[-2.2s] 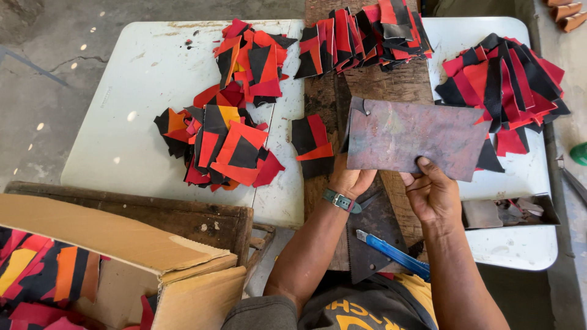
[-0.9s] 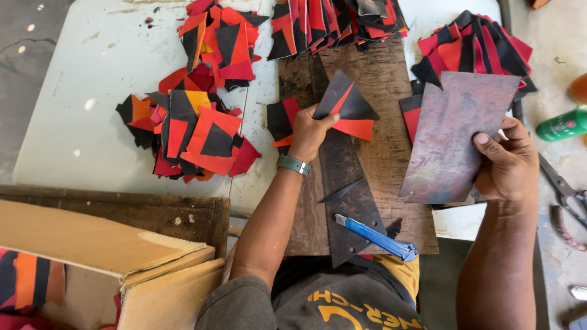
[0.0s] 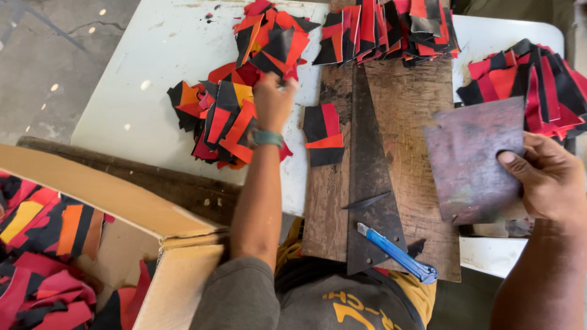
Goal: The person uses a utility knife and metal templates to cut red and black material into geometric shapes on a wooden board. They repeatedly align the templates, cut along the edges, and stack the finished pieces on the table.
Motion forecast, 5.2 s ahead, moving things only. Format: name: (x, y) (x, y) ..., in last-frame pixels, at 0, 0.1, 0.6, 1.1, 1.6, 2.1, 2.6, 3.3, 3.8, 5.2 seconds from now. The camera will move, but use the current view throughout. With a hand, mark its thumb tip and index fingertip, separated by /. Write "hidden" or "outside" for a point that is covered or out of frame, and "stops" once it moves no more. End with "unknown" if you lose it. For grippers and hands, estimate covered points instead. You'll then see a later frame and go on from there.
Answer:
rectangular metal template: (479, 160) (471, 160) (467, 164) (454, 172) (439, 178) (432, 174) (428, 131) (442, 140) (456, 132) (440, 145)
black and crimson patchwork piece with orange band: (323, 134) (325, 135) (350, 121) (361, 116) (397, 127) (405, 124) (390, 87) (399, 97) (388, 146) (393, 107)
left hand: (294, 80)/(285, 84) (322, 120)/(300, 114) (338, 107)/(335, 101) (346, 120)/(338, 108) (387, 132)/(398, 134) (394, 137)/(403, 139) (372, 109)/(382, 105) (376, 110)/(387, 111) (374, 120)/(384, 122) (377, 121)/(387, 120)
right hand: (506, 153)/(508, 137) (496, 155)/(498, 139) (492, 158)/(493, 138) (478, 167)/(478, 146) (441, 158)/(446, 136) (431, 157)/(441, 135) (423, 193)/(423, 180) (430, 163)/(433, 159) (440, 150)/(445, 141) (427, 168)/(429, 161)

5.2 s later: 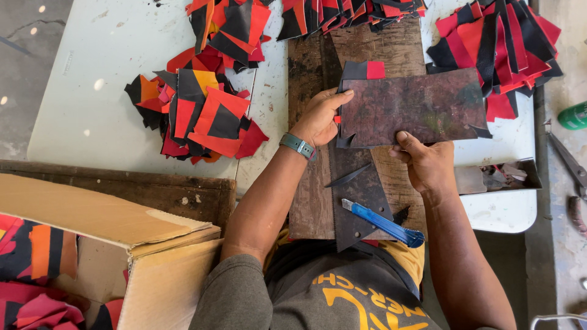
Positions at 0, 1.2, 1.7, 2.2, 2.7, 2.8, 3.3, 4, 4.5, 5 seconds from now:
rectangular metal template: (413, 108) (415, 94) (411, 99) (435, 118) stops
black and crimson patchwork piece with orange band: (360, 73) (355, 76) (353, 72) (340, 107) (332, 143) (335, 155) (332, 157) (331, 159) (331, 158) (333, 116)
blue utility knife: (382, 224) (382, 224) (382, 224) (379, 219) (426, 218) (412, 210) (396, 227) (391, 241) (408, 223) (447, 200)
dark tapered saw blade: (354, 165) (354, 165) (354, 165) (354, 165) (354, 165) (353, 166) (345, 159) (348, 161) (364, 161) (388, 152)
left hand: (349, 92)/(359, 90) (343, 92)/(353, 92) (340, 88)/(349, 87) (335, 99)/(340, 91) (319, 133)/(328, 126) (325, 144)/(333, 137) (321, 142)/(331, 134) (322, 151)/(331, 143) (325, 147)/(328, 135) (321, 114)/(320, 110)
right hand: (404, 133)/(405, 126) (401, 114)/(409, 101) (398, 126)/(410, 112) (396, 229)/(393, 195) (399, 220)/(403, 210) (392, 223)/(398, 208) (377, 231)/(382, 206) (380, 228)/(380, 216) (395, 219)/(402, 201) (428, 201)/(428, 185)

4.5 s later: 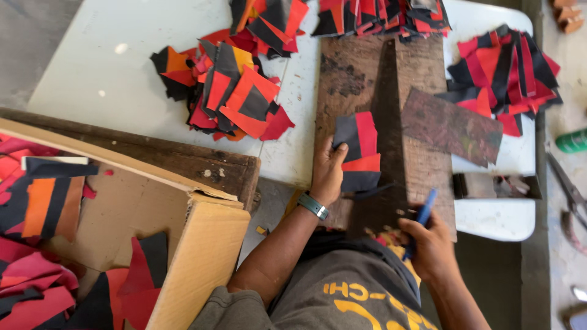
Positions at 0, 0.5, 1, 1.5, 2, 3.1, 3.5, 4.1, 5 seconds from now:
black and crimson patchwork piece with orange band: (358, 151) (366, 112) (366, 109) (381, 111) stops
blue utility knife: (420, 223) (452, 207) (470, 240) (382, 240) (381, 239) (425, 215) (430, 219) (410, 156) (400, 136)
dark tapered saw blade: (385, 160) (405, 156) (428, 183) (356, 167) stops
left hand: (345, 144)/(349, 134) (343, 114)/(342, 110) (352, 105)/(335, 88) (352, 136)/(357, 113) (351, 134)/(355, 107) (350, 141)/(358, 107) (354, 135)/(360, 103) (359, 140)/(368, 93) (365, 143)/(366, 121)
right hand: (402, 221)/(408, 206) (432, 209)/(432, 194) (462, 239)/(453, 224) (361, 247)/(369, 223) (360, 246)/(369, 224) (426, 200)/(422, 192) (430, 209)/(426, 201) (402, 130)/(404, 137) (388, 117)/(394, 119)

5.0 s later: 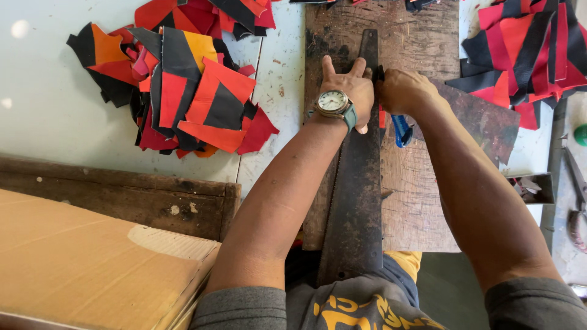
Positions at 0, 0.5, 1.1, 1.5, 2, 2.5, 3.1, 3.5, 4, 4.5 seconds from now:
rectangular metal template: (472, 124) (472, 124) (472, 124) (472, 124) (472, 124) (472, 124) (472, 124) (472, 124) (472, 124) (438, 115)
black and crimson patchwork piece with orange band: (381, 117) (381, 117) (381, 117) (381, 117) (381, 117) (381, 117) (381, 117) (381, 117) (400, 103) (381, 82)
blue utility knife: (396, 119) (398, 199) (409, 107) (398, 114) (408, 210) (403, 104) (410, 219) (421, 199) (444, 198) (444, 198)
dark tapered saw blade: (357, 174) (357, 174) (357, 174) (357, 174) (357, 174) (357, 174) (357, 174) (340, 179) (352, 187) (352, 187)
left hand: (357, 131)/(357, 102) (362, 129)/(364, 81) (359, 132)/(361, 93) (358, 133)/(359, 104) (361, 129)/(366, 76) (360, 132)/(360, 103) (359, 128)/(370, 69) (332, 98)/(330, 65) (400, 75)/(395, 59) (358, 73)/(363, 59)
right hand: (383, 94)/(388, 95) (380, 159)/(393, 165) (391, 71)/(403, 78) (388, 96)/(389, 98) (385, 172)/(397, 176) (384, 73)/(394, 79) (385, 181)/(395, 184) (392, 169)/(408, 161) (432, 114)/(458, 82) (425, 130)/(456, 75)

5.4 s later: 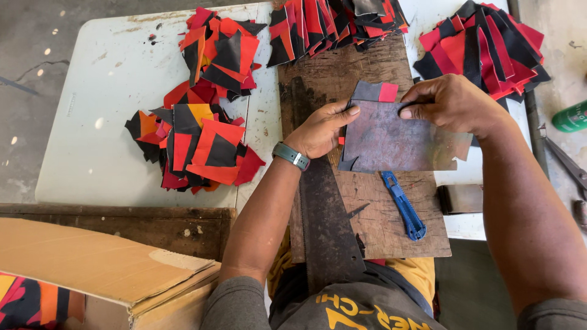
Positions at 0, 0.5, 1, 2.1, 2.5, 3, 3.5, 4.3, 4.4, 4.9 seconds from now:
rectangular metal template: (406, 137) (365, 146) (382, 147) stops
black and crimson patchwork piece with orange band: (371, 93) (280, 97) (368, 126) (361, 125) (362, 124) (382, 123) (378, 123) (376, 127) (388, 129) (381, 129)
long red and black striped piece: hidden hidden (484, 54) (509, 42) (502, 60) (421, 122) (418, 123) (402, 121) (420, 112) (411, 108)
left hand: (355, 109)/(368, 105) (260, 81)/(270, 85) (349, 110)/(362, 107) (342, 112)/(353, 107) (345, 112)/(355, 108) (368, 107)/(377, 105) (364, 105)/(373, 103) (377, 114)/(383, 104) (385, 116)/(386, 105) (385, 118)/(371, 96)
right hand: (403, 117)/(402, 106) (333, 150)/(332, 118) (471, 135)/(491, 120) (513, 55)/(525, 54) (505, 78)/(509, 68) (425, 134)/(421, 120) (422, 135)/(419, 123) (399, 130)/(390, 119) (393, 128)/(386, 114) (392, 131)/(384, 120)

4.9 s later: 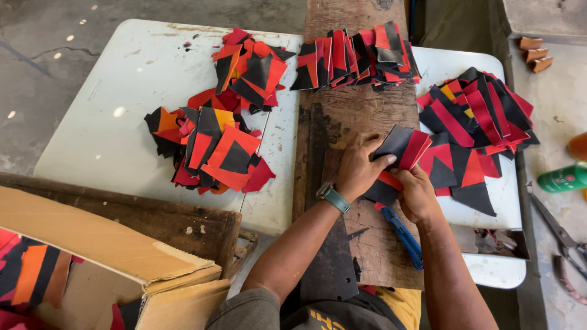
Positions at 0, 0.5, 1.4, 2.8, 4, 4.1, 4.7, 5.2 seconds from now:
rectangular metal template: (386, 182) (386, 182) (386, 182) (386, 182) (369, 172) (370, 171) (425, 134) (401, 181)
black and crimson patchwork piece with orange band: (394, 163) (394, 34) hidden hidden (388, 61) stops
long red and black striped piece: (417, 151) (397, 40) hidden hidden hidden hidden hidden hidden
orange-red patchwork piece with black center: (232, 158) (232, 158) (232, 158) (340, 151) (325, 162) (324, 162) (322, 164) (349, 159)
left hand: (393, 156)/(383, 134) (382, 42)/(371, 22) (265, 96)/(256, 81) (324, 161)/(317, 147) (306, 155)/(317, 152) (303, 154)/(316, 150) (300, 151)/(314, 145) (345, 162)/(352, 161)
right hand: (396, 169)/(389, 158) (411, 164)/(431, 136) (370, 288)/(365, 270) (356, 285)/(348, 264) (376, 194)/(387, 145) (377, 193)/(387, 144) (453, 140)/(455, 131) (420, 168)/(417, 153)

